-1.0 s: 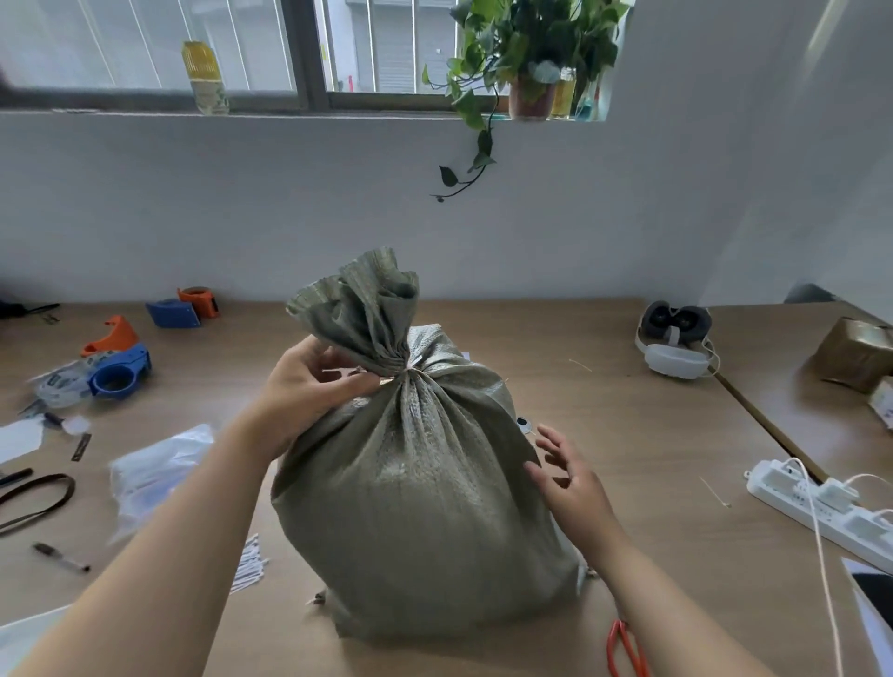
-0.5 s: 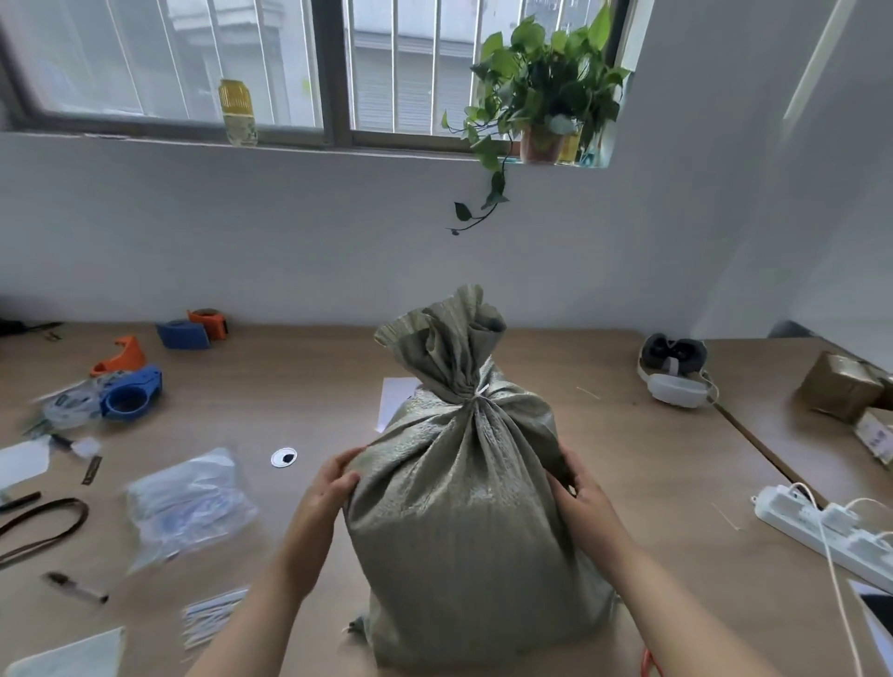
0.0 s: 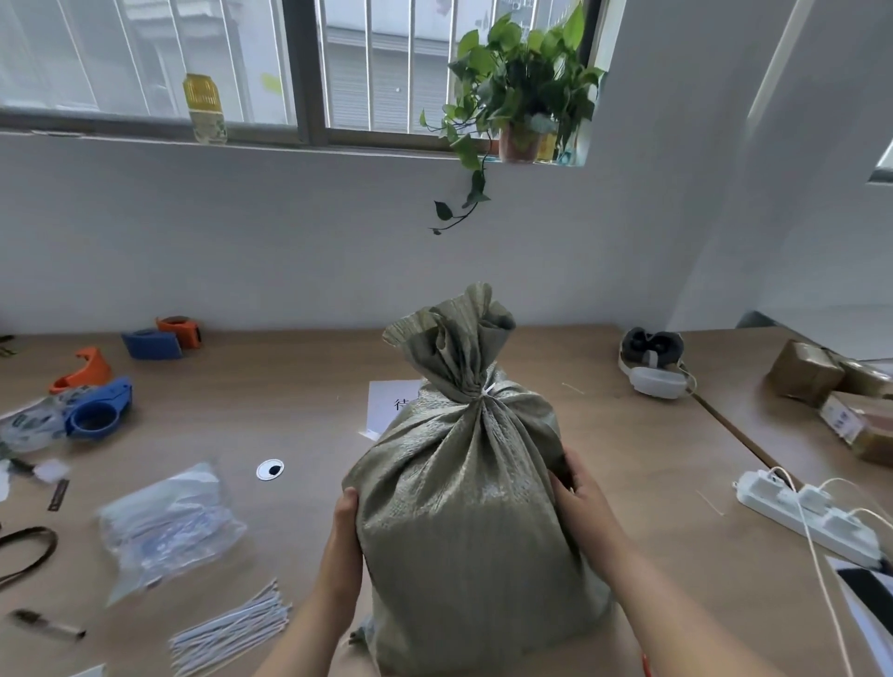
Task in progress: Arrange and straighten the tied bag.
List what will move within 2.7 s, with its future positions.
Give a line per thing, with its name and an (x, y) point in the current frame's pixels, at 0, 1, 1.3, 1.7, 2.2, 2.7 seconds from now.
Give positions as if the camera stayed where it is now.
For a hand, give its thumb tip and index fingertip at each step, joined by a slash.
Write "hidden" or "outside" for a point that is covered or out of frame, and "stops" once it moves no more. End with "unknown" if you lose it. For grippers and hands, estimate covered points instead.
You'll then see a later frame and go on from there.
tied gray-green woven sack: (474, 519) (485, 356) (459, 323) (439, 305) (428, 318) (419, 325)
left hand: (353, 475)/(393, 472) (395, 329)/(427, 330) (383, 295)/(411, 302) (372, 276)/(399, 284) (364, 290)/(390, 297) (352, 305)/(368, 311)
right hand: (535, 467)/(536, 442) (536, 327)/(531, 312) (504, 293)/(502, 286) (479, 282)/(480, 277) (463, 294)/(467, 289) (453, 308)/(461, 297)

